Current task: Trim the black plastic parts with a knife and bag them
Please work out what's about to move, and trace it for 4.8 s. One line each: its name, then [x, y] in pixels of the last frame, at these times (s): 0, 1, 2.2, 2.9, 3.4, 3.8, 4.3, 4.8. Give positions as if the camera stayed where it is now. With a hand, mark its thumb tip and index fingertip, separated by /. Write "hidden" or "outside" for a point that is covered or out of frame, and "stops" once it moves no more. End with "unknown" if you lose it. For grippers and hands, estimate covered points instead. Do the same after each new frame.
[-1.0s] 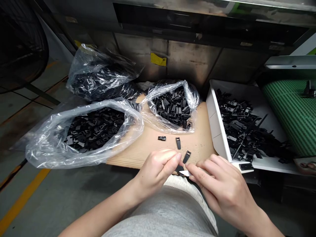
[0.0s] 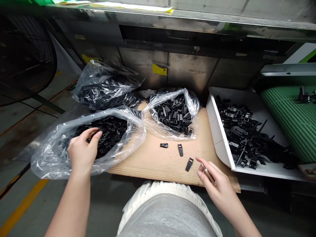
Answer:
metal utility knife: [208, 174] [200, 172] [215, 183] [201, 169] [196, 178] [212, 172] [201, 178] [215, 181]
small black plastic clip: [164, 145] [188, 160] [179, 149] [189, 162] [187, 170] [187, 169] [193, 177] [189, 172]
left hand: [108, 134]/[112, 126] [188, 165]/[193, 159] [181, 154]/[181, 147] [189, 166]/[195, 161] [188, 173]/[195, 172] [181, 168]/[193, 162] [183, 172]/[199, 170] [187, 171]/[198, 167]
right hand: [200, 171]/[195, 159] [203, 179]/[196, 167] [211, 168]/[205, 182] [204, 175]/[198, 168] [197, 183]/[195, 195] [213, 179]/[204, 177] [202, 182]/[197, 189] [202, 179]/[195, 171]

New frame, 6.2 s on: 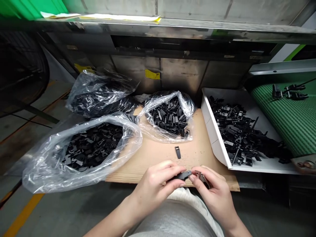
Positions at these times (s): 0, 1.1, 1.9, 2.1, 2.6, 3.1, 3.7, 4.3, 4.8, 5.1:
metal utility knife: [202, 179] [203, 169] [201, 178] [192, 188] [191, 174] [195, 171] [190, 177] [200, 184] [192, 175] [190, 177]
long slotted black plastic part: [183, 175] [178, 162] [179, 165] [174, 166] [181, 167] [177, 164] [179, 168] [179, 178] stops
left hand: [182, 181]/[188, 172] [172, 160]/[179, 153] [176, 163]/[176, 157] [177, 159]/[180, 157] [179, 169]/[185, 173] [175, 167]/[182, 164] [177, 170]/[184, 170] [180, 168]/[181, 180] stops
right hand: [191, 176]/[187, 174] [201, 172]/[194, 162] [188, 169]/[187, 175] [181, 182]/[175, 173] [196, 180]/[187, 173] [198, 176]/[191, 172] [193, 185]/[186, 179] [203, 184]/[192, 182] [197, 183]/[187, 181] [193, 181]/[184, 182]

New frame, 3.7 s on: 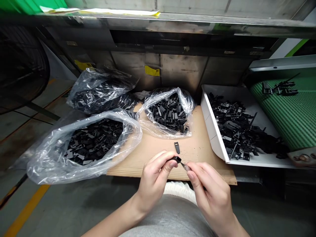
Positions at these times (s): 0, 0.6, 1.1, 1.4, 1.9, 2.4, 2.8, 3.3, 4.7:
metal utility knife: [187, 168] [196, 174] [189, 166] [186, 168] [188, 167] [194, 161] [195, 165] [200, 161] [196, 164]
long slotted black plastic part: [176, 159] [176, 168] [177, 166] [177, 166] [179, 165] [162, 116] hidden hidden hidden
long slotted black plastic part: [177, 147] [177, 147] [177, 147] [177, 147] [177, 147] [177, 147] [178, 145] [185, 160] [188, 159]
left hand: [174, 161]/[181, 161] [177, 159]/[178, 170] [177, 158]/[178, 169] [177, 159]/[179, 170] [180, 160]/[181, 168] [165, 120]/[164, 114] [183, 145]/[181, 142] [185, 166]/[186, 160] [183, 163]/[186, 168]
right hand: [190, 175]/[183, 169] [199, 174]/[189, 172] [193, 173]/[184, 171] [190, 171]/[182, 173] [192, 173]/[183, 167] [195, 161]/[189, 168] [198, 165]/[195, 176] [203, 165]/[197, 162] [200, 170]/[193, 162]

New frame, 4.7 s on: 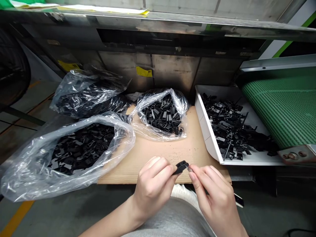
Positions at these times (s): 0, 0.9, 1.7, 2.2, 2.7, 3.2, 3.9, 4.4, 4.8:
metal utility knife: [190, 170] [200, 174] [190, 174] [193, 167] [183, 158] [180, 168] [181, 171] [189, 164] [188, 170]
long slotted black plastic part: [180, 167] [180, 167] [166, 156] [172, 159] [176, 167] [172, 161] [173, 166] [174, 170] [171, 171]
left hand: [175, 171]/[179, 176] [178, 166]/[182, 172] [173, 151]/[176, 150] [171, 158]/[176, 163] [171, 166]/[179, 168] [169, 162]/[175, 162] [173, 161]/[174, 175] [174, 164]/[174, 180] [172, 164]/[172, 179]
right hand: [194, 176]/[187, 168] [186, 165]/[179, 164] [177, 172]/[177, 164] [192, 173]/[184, 164] [186, 165]/[179, 164] [184, 173]/[177, 170] [185, 176]/[177, 175] [187, 167]/[182, 165] [178, 157]/[175, 155]

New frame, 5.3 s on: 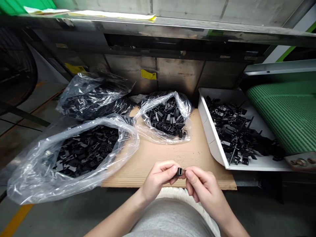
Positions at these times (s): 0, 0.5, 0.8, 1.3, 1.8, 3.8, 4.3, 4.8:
metal utility knife: [186, 173] [201, 184] [196, 189] [195, 194] [186, 173] hidden hidden [273, 60]
long slotted black plastic part: [179, 172] [178, 163] [176, 162] [174, 169] [174, 173] hidden hidden hidden
black plastic sprue with molded parts: hidden outside outside hidden hidden hidden hidden [270, 65]
left hand: [179, 165]/[181, 179] [180, 159]/[181, 170] [180, 165]/[176, 155] [176, 163]/[180, 162] [175, 159]/[178, 170] unknown
right hand: [187, 171]/[182, 184] [185, 169]/[186, 178] [183, 165]/[183, 176] [190, 176]/[184, 174] [192, 179]/[185, 169] unknown

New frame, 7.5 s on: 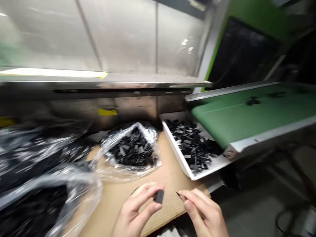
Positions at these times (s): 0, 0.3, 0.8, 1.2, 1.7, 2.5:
metal utility knife: [182, 197] [162, 214] [179, 191] [162, 198] [156, 195] [165, 195]
black plastic part: [159, 196] [148, 209] [152, 210] [152, 200] [148, 198] [148, 199]
left hand: [159, 204]/[162, 194] [152, 215]/[156, 206] [156, 217]/[159, 205] [153, 206]/[158, 194] [149, 204]/[155, 193] [149, 202]/[153, 193]
right hand: [187, 203]/[178, 197] [167, 222]/[157, 216] [179, 199]/[173, 195] [166, 199]/[159, 206] [158, 199]/[154, 211] [152, 180]/[156, 189]

